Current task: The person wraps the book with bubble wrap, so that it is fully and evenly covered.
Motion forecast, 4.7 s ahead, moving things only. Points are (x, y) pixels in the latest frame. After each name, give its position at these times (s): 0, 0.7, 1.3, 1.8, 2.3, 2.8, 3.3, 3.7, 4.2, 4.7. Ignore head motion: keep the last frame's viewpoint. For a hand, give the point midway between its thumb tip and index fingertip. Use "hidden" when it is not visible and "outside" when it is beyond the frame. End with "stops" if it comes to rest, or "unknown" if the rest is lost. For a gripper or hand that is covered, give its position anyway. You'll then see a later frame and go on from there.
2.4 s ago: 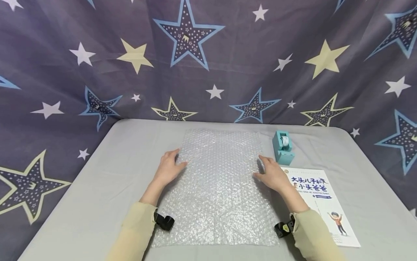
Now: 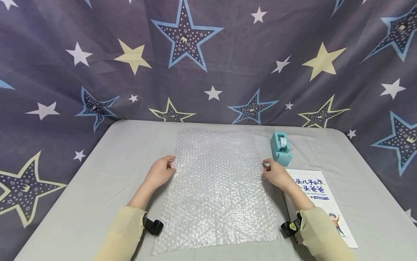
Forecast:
left hand: (171, 163) (169, 166) (166, 170) (165, 169) (165, 170) (166, 175) (166, 178) (166, 181) (168, 185) (168, 189)
right hand: (259, 166) (256, 166) (254, 164) (253, 163) (251, 162) (251, 161) (250, 159) (248, 158) (246, 157) (245, 154)

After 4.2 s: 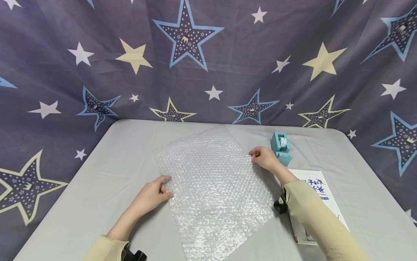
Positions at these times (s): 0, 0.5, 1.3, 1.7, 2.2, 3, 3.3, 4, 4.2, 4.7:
left hand: (168, 184) (169, 188) (170, 192) (176, 191) (204, 191) (252, 204) (266, 212) (283, 214) (285, 215) (287, 219)
right hand: (247, 156) (245, 154) (244, 154) (247, 155) (256, 160) (276, 172) (282, 177) (303, 185) (311, 189) (325, 196)

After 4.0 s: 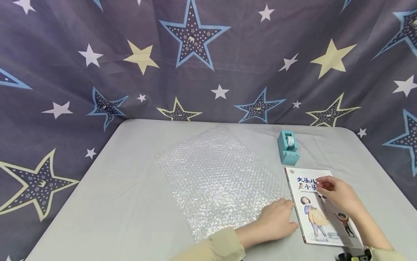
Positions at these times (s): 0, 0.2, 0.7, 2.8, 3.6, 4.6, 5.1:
white illustrated children's book: (318, 204) (318, 204) (318, 204) (318, 204) (315, 198) (292, 183) (276, 174)
left hand: (291, 213) (292, 215) (294, 218) (297, 211) (286, 202) (264, 184) (247, 176)
right hand: (311, 184) (319, 188) (334, 196) unknown

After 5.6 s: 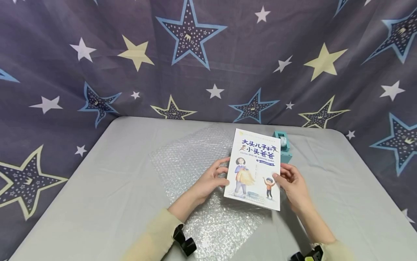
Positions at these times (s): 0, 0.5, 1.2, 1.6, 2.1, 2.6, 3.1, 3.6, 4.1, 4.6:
white illustrated children's book: (255, 167) (240, 164) (223, 159) (217, 159) (214, 162) (211, 164) (210, 166) stops
left hand: (225, 170) (212, 167) (195, 166) (190, 166) (188, 168) (186, 168) (185, 171) (185, 173) (185, 173) (186, 167)
right hand: (271, 169) (257, 164) (240, 159) (234, 159) (230, 162) (228, 163) (227, 164) (227, 165) (228, 167) (229, 163)

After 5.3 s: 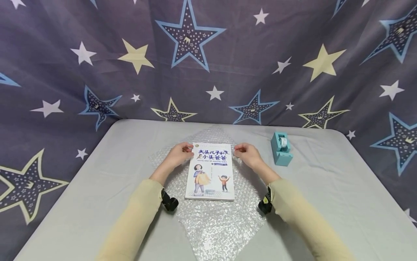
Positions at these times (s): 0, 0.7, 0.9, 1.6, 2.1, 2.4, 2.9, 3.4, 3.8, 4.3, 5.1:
left hand: (190, 150) (187, 139) (188, 139) (189, 138) (189, 137) (189, 137) (190, 138) (189, 141) (188, 144) (188, 147) (187, 149)
right hand: (230, 150) (229, 145) (230, 144) (230, 143) (230, 142) (230, 141) (229, 141) (227, 140) (227, 143) (227, 144) (228, 149)

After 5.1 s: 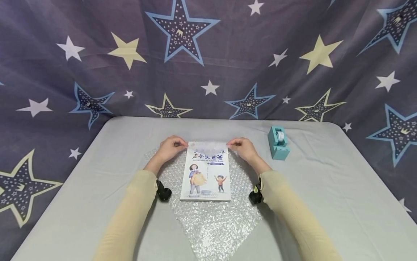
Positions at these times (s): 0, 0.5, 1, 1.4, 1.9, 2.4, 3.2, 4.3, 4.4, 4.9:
left hand: (183, 146) (182, 147) (182, 145) (188, 148) (189, 149) (193, 149) (196, 152) stops
right hand: (225, 145) (225, 147) (223, 146) (220, 150) (220, 152) (220, 152) (220, 152) (222, 157) (222, 160) (223, 177)

